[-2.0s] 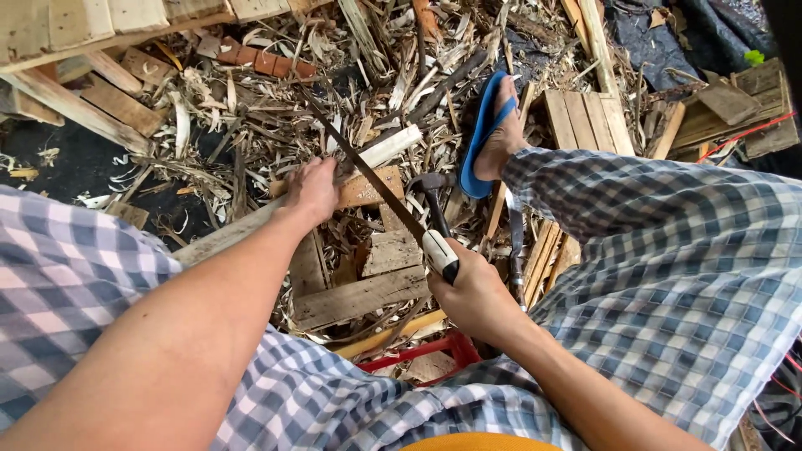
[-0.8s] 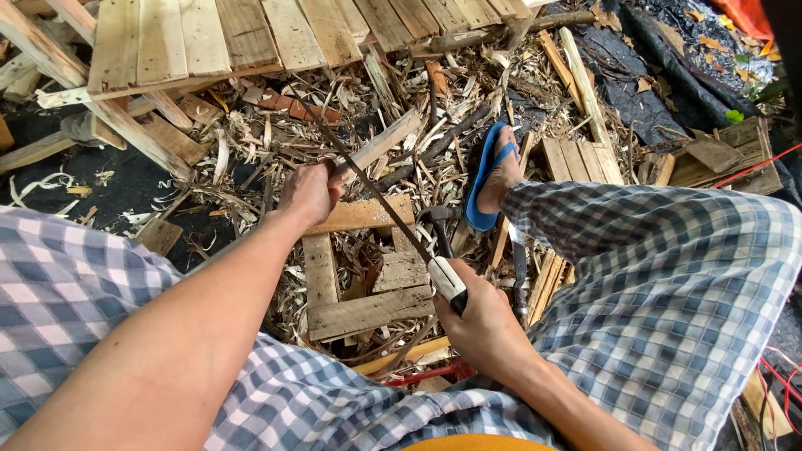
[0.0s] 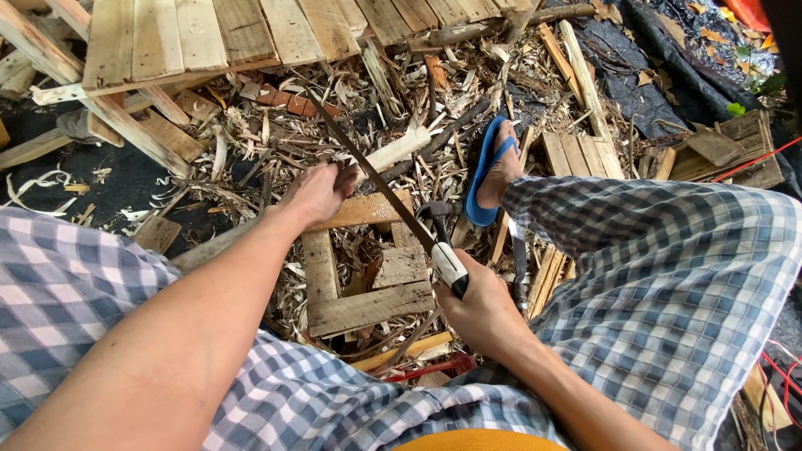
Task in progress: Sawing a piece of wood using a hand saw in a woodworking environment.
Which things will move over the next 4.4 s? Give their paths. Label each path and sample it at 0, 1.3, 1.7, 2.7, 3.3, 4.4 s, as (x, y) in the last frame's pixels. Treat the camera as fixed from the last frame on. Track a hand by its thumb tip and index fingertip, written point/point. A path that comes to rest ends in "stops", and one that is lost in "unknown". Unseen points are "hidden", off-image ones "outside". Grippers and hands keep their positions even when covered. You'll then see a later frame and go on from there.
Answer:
hand saw with white and black handle: (410, 222) (407, 239) (419, 247) (417, 252) (424, 256) (407, 238)
long pale wooden stick: (286, 207) (275, 230) (281, 233) (285, 241) (286, 236) (295, 238)
left hand: (344, 193)/(343, 186) (339, 216)/(345, 203) (338, 220)/(340, 203) (331, 204)/(336, 196) (343, 214)/(348, 215) (342, 224)/(356, 200)
right hand: (441, 289)/(433, 259) (425, 297)/(422, 273) (437, 305)/(430, 278) (434, 304)/(429, 286) (446, 312)/(437, 287) (417, 284)/(416, 266)

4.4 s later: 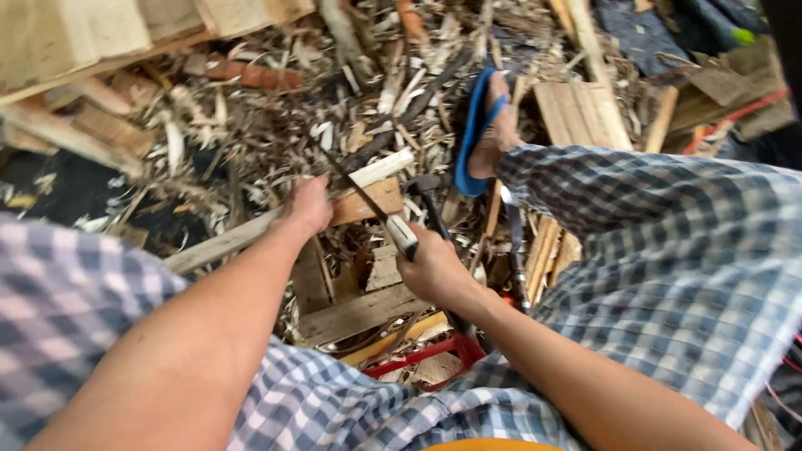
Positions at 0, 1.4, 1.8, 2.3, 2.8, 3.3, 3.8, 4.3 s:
hand saw with white and black handle: (382, 218) (375, 208) (373, 205) (388, 221) (404, 221) (395, 225) (365, 207) (395, 217)
left hand: (315, 206)/(327, 179) (335, 183)/(331, 193) (333, 209)/(336, 196) (323, 197)/(323, 188) (333, 181)/(330, 188) (326, 173)/(326, 181) (310, 178)/(319, 182) (327, 195)/(326, 186)
right hand: (396, 265)/(394, 246) (389, 252)/(386, 235) (382, 253)/(382, 237) (419, 276)/(409, 257) (428, 268)/(417, 246) (421, 281)/(415, 263) (379, 255)/(380, 238) (420, 269)/(414, 251)

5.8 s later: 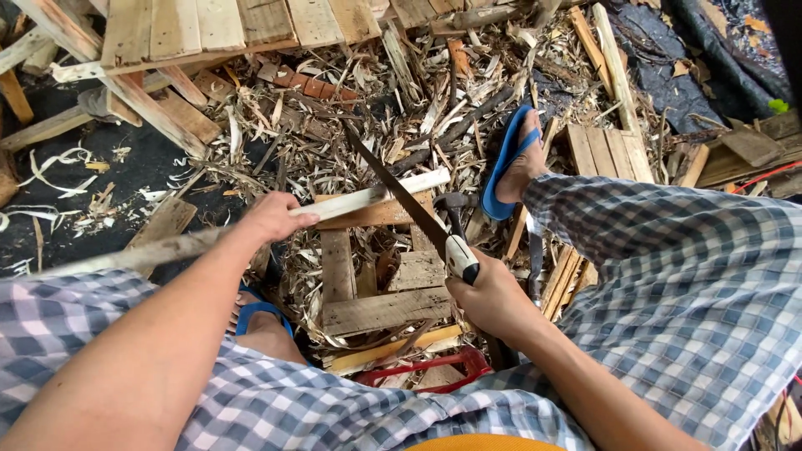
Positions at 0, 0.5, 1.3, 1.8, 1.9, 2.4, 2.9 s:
long pale wooden stick: (242, 233) (239, 226) (256, 225) (288, 227) (289, 225) (279, 210) (281, 213)
left hand: (312, 218)/(301, 220) (304, 216)/(298, 207) (309, 225)/(305, 204) (360, 212)/(355, 204) (356, 202)/(356, 201) (343, 212)/(351, 194) (358, 203)/(357, 194)

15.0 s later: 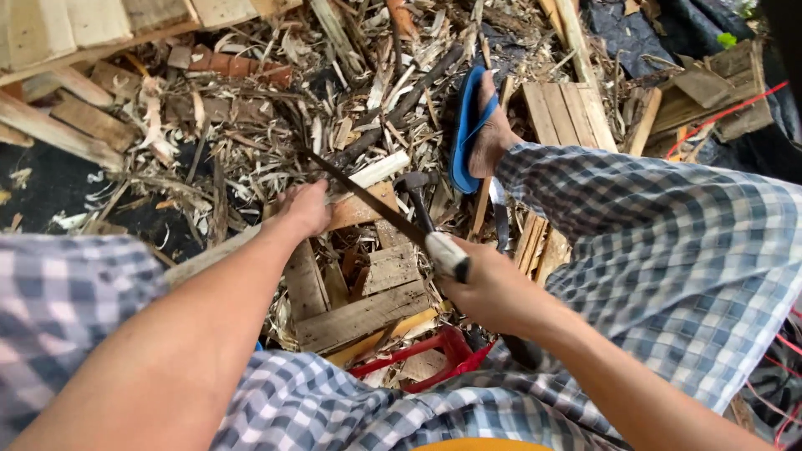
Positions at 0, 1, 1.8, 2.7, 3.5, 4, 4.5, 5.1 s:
hand saw with white and black handle: (422, 241) (409, 232) (422, 220) (452, 227) (405, 212) (352, 197) (355, 204) (360, 211)
long pale wooden stick: (264, 232) (262, 224) (259, 217) (241, 234) (208, 203) (207, 195) (210, 191) (225, 208)
small square wooden frame: (350, 267) (350, 267) (350, 267) (318, 240) (300, 226) stops
left hand: (323, 209)/(317, 216) (321, 206)/(317, 195) (303, 176)/(301, 179) (301, 183)/(296, 182) (298, 151)/(288, 145) (279, 178)/(275, 151) (281, 168)/(282, 159) (296, 187)/(286, 168)
right hand: (443, 283)/(432, 258) (437, 291)/(425, 259) (452, 274)/(447, 258) (476, 288)/(478, 288) (427, 266)/(417, 247) (372, 257)/(370, 227) (376, 260)/(368, 225) (381, 263)/(372, 236)

